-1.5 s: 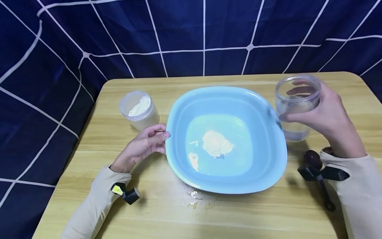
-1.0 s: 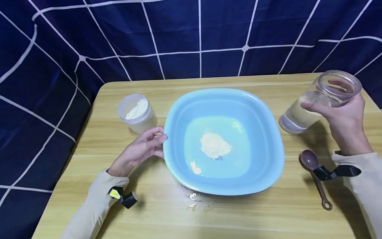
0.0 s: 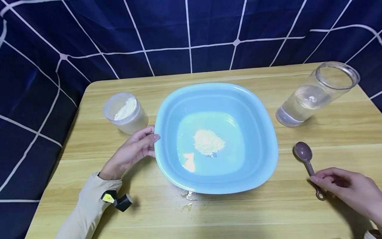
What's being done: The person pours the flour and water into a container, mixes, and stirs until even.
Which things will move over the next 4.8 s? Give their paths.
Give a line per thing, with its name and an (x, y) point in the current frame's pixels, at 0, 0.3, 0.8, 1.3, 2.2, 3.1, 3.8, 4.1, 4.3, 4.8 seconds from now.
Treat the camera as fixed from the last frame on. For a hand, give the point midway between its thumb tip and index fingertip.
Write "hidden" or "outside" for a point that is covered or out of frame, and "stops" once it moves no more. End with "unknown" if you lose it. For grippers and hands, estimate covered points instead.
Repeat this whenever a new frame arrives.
dark brown plastic spoon: (309, 169) (309, 169) (321, 152) (248, 121) (218, 131) (220, 136) (222, 132) (224, 131) (228, 135) (225, 129)
right hand: (325, 180) (320, 177) (328, 162) (268, 121) (235, 128) (236, 132) (239, 128) (240, 128) (245, 127) (247, 124)

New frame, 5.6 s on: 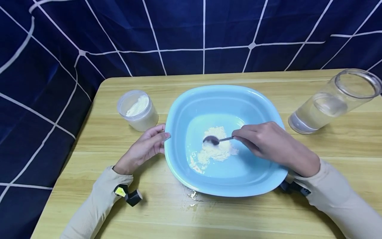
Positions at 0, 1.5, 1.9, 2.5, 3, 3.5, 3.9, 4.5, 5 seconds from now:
dark brown plastic spoon: (225, 139) (228, 132) (228, 128) (231, 139) (246, 124) (227, 130) (224, 133) (226, 128) (221, 137)
right hand: (240, 137) (244, 135) (242, 134) (249, 134) (257, 126) (244, 129) (242, 132) (240, 131) (238, 134)

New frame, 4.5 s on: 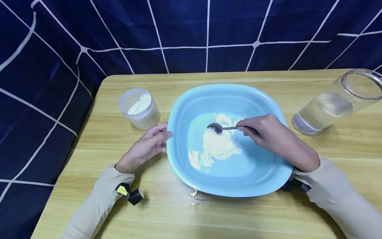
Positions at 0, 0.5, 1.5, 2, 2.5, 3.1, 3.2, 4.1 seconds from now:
dark brown plastic spoon: (229, 128) (223, 137) (232, 135) (229, 147) (233, 144) (244, 140) (242, 145) (226, 142)
right hand: (243, 131) (241, 134) (251, 135) (247, 145) (250, 147) (262, 141) (260, 141) (246, 142)

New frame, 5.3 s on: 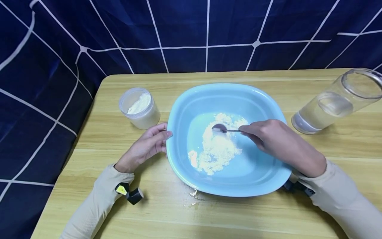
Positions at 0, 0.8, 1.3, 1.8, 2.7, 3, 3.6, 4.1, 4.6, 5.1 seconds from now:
dark brown plastic spoon: (233, 131) (239, 124) (241, 115) (230, 126) (233, 125) (241, 122) (246, 122) (235, 125) (225, 148) (235, 131)
right hand: (250, 134) (256, 127) (255, 121) (249, 125) (253, 126) (257, 123) (260, 125) (249, 130) (244, 146) (252, 134)

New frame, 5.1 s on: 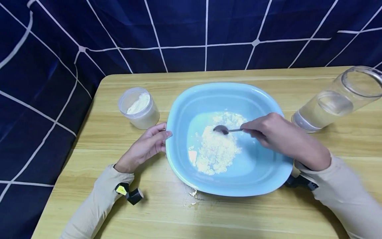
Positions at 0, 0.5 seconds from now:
dark brown plastic spoon: (235, 130) (249, 135)
right hand: (252, 133) (267, 132)

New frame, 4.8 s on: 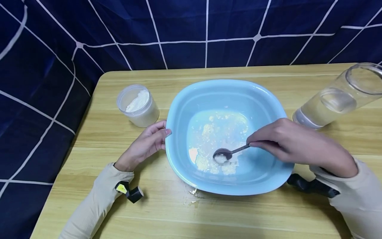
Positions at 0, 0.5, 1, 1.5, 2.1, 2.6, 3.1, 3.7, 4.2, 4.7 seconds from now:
dark brown plastic spoon: (238, 150) (228, 145) (241, 146) (241, 130) (238, 131) (248, 134) (241, 151) (217, 156) (224, 145) (225, 146)
right hand: (252, 150) (250, 148) (257, 145) (260, 134) (258, 135) (267, 134) (259, 146) (240, 153) (244, 148) (241, 147)

